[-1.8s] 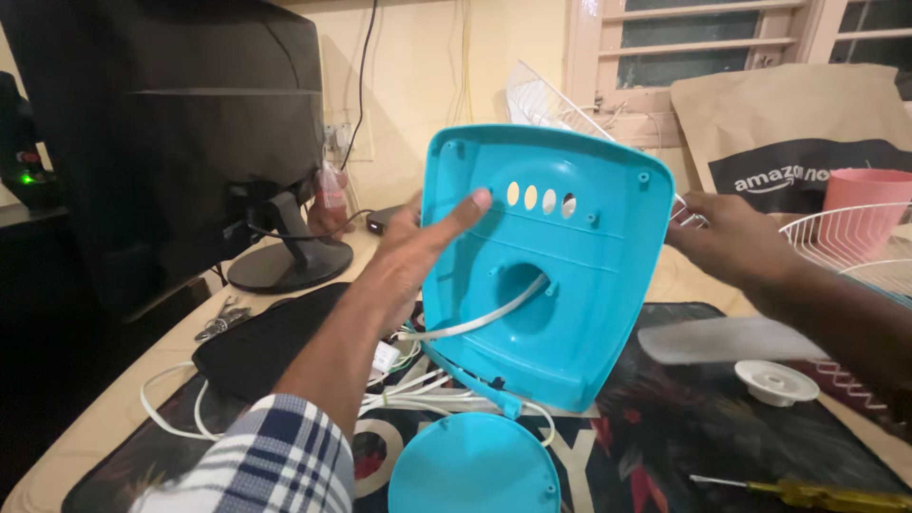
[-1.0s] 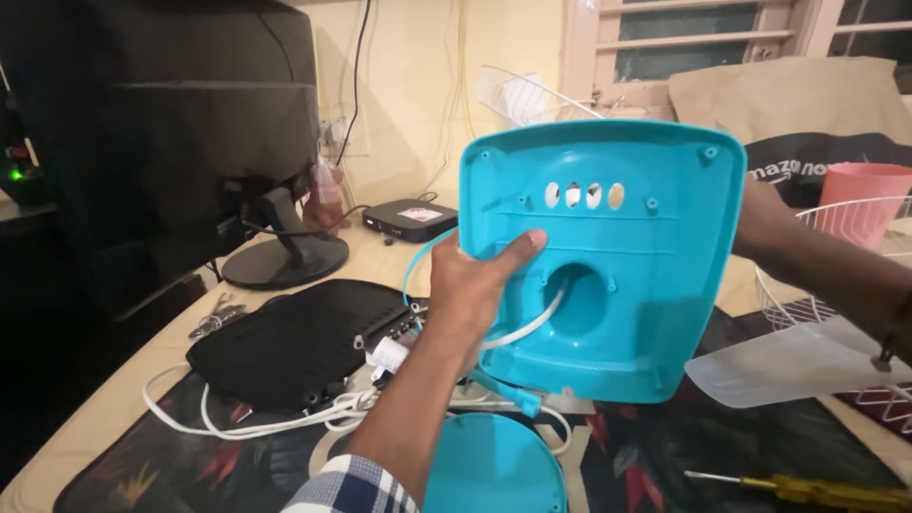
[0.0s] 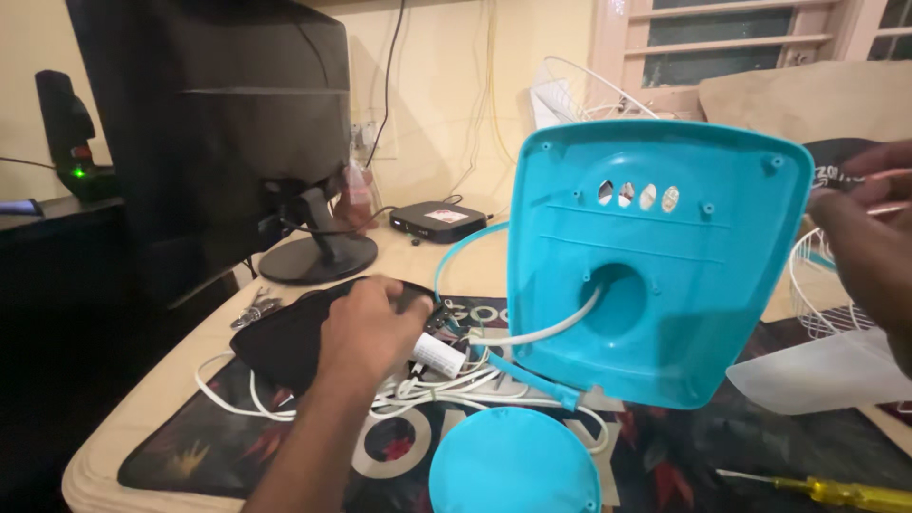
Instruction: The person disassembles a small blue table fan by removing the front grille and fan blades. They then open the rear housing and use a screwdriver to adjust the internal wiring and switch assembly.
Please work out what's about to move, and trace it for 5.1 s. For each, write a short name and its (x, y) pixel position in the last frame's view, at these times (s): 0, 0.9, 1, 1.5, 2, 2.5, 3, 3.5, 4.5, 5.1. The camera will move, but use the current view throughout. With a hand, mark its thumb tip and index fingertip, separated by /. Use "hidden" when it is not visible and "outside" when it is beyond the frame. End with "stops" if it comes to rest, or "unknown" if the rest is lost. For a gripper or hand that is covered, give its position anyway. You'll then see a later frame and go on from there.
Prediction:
blue table fan base housing: (648, 264) (648, 264) (648, 264) (671, 257) (695, 246) (718, 261) stops
black push-button switch assembly with wires: (435, 316) (454, 275) (462, 275) (613, 274) (684, 274) (698, 236) (715, 222) (693, 228) (795, 186) (793, 209)
white power cord: (420, 395) (420, 395) (420, 395) (420, 395) (420, 395) (420, 395) (420, 395) (420, 395) (411, 335) (426, 405)
left hand: (430, 302)/(395, 290) (455, 304)/(443, 268) (461, 305)/(447, 265) (575, 298)/(589, 261) (637, 288)/(658, 251) (670, 254)/(681, 214) (685, 240)/(693, 197) (549, 236)/(551, 194) (628, 207)/(609, 218) (638, 286)/(630, 313)
right hand: (806, 200)/(845, 167) (696, 341)/(698, 333) (717, 328)/(724, 314) (745, 255)/(761, 236) (774, 245)/(801, 226) (744, 266)/(749, 237) (746, 246)/(747, 217) (748, 236)/(751, 221) (858, 192)/(887, 172) (859, 218)/(881, 202)

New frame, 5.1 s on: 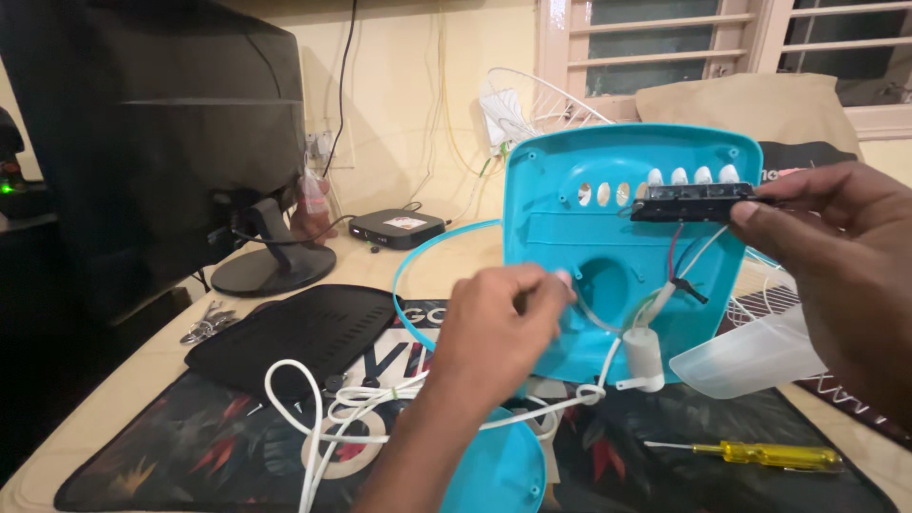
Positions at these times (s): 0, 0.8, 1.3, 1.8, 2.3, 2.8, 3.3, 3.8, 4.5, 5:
black push-button switch assembly with wires: (691, 201) (634, 211) (635, 205) (623, 203) stops
white power cord: (363, 406) (381, 394) stops
left hand: (565, 278)/(561, 305) (575, 211)/(576, 209) (573, 207)/(571, 210) (568, 206)/(562, 212) (568, 196)/(560, 216) (573, 198)/(548, 201) (557, 196)/(553, 196) (561, 196)/(556, 203) (558, 205)/(488, 175) (601, 209)/(533, 153)
right hand: (749, 207)/(766, 193) (708, 204)/(687, 209) (707, 194)/(695, 200) (681, 203)/(688, 198) (677, 193)/(689, 193) (687, 191)/(688, 199) (678, 191)/(684, 203) (693, 197)/(680, 208) (699, 204)/(689, 209) (692, 201)/(689, 208)

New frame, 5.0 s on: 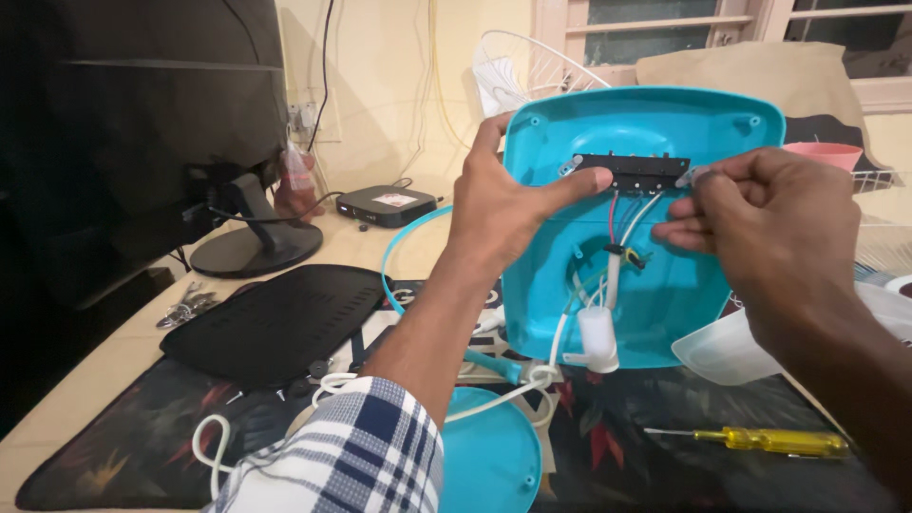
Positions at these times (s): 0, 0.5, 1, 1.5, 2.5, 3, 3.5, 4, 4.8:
blue table fan base housing: (637, 228) (640, 227) (645, 226) (638, 229) (611, 225) (614, 222) (612, 224) (588, 231) (597, 230)
black push-button switch assembly with wires: (631, 172) (637, 172) (639, 173) (634, 173) (603, 172) (604, 178) (598, 172) (584, 177) (608, 173)
left hand: (605, 182)/(532, 123) (613, 179)/(576, 147) (612, 183)/(589, 168) (610, 183)/(575, 168) (575, 183)/(551, 158) (577, 189)/(559, 167) (573, 188)/(548, 168) (547, 200)/(473, 172) (235, 401)/(243, 390)
right hand: (703, 175)/(699, 183) (707, 173)/(700, 185) (711, 178)/(702, 185) (773, 205)/(769, 207) (560, 341)/(554, 338) (493, 334)/(483, 332) (635, 148)/(723, 56) (601, 189)/(684, 100) (589, 189)/(615, 157)

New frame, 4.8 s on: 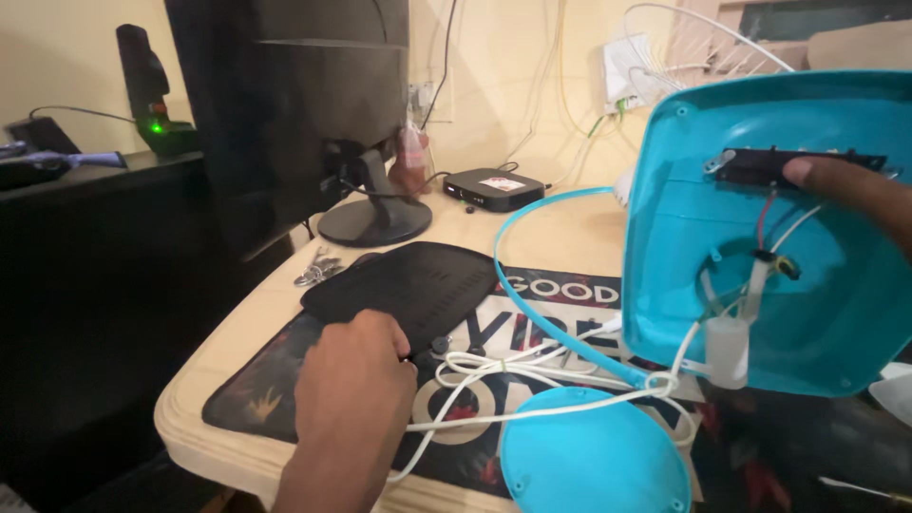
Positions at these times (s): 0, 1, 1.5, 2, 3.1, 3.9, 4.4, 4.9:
blue table fan base housing: (770, 235) (781, 242) (782, 241) (789, 248) (801, 249) (810, 247) stops
black push-button switch assembly with wires: (795, 170) (794, 177) (793, 169) (806, 173) (814, 173) stops
left hand: (394, 365)/(399, 355) (406, 352)/(417, 351) (415, 346)/(426, 339) (449, 330)/(449, 310) (680, 162)/(687, 159) (722, 168)/(692, 137) (724, 168)/(693, 143) (737, 159)/(722, 165)
right hand: (771, 187)/(802, 152) (803, 185)/outside (799, 177)/outside (804, 175)/outside (818, 177)/outside (818, 179)/outside stops

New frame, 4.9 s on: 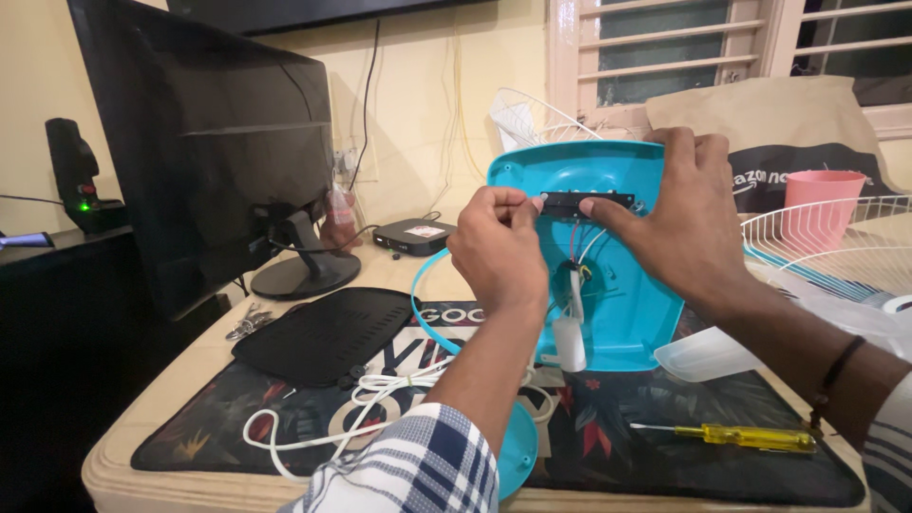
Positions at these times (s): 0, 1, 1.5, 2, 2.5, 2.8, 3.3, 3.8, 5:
small silver screw: (539, 202) (540, 203) (541, 203) (539, 203) hidden hidden hidden hidden (570, 203)
left hand: (532, 201)/(524, 206) (535, 203)/(538, 186) (535, 208)/(522, 168) (536, 207)/(531, 208) (538, 206)/(533, 213) (515, 201)/(510, 204) (529, 207)/(532, 213) (536, 204)/(536, 207) (559, 196)/(533, 202)
right hand: (588, 210)/(662, 140) (588, 211)/(662, 140) (589, 211)/(664, 141) (590, 211)/(663, 139) (591, 212)/(663, 140) (591, 211)/(663, 139) (597, 216)/(652, 130) (589, 213)/(595, 194) (585, 217)/(582, 196)

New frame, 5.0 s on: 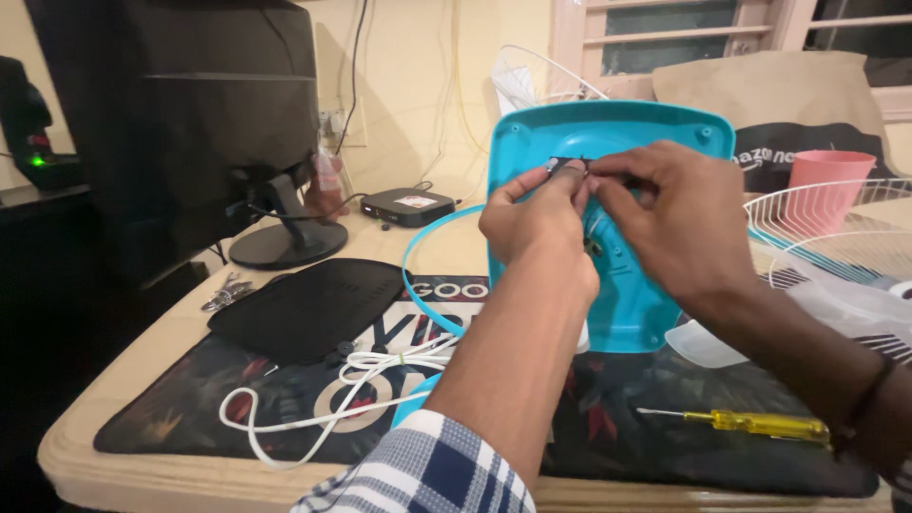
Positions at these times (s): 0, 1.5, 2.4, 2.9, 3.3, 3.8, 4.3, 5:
black push-button switch assembly with wires: (596, 171) (596, 176) (621, 182) (617, 178) (621, 176) stops
small silver screw: (587, 172) hidden hidden (679, 190) (677, 180) (675, 181) hidden hidden
left hand: (575, 164)/(545, 171) (547, 171)/(485, 165) (600, 182)/(567, 168) (600, 180)/(561, 168) (601, 178)/(565, 173) (606, 181)/(562, 174) (607, 179)/(567, 167) (610, 180)/(568, 167)
right hand: (604, 188)/(602, 165) (628, 189)/(638, 186) (668, 194)/(673, 190) (685, 196)/(693, 197) (685, 186)/(693, 193) (682, 175)/(691, 188) (679, 171)/(695, 189) (687, 175)/(708, 174)

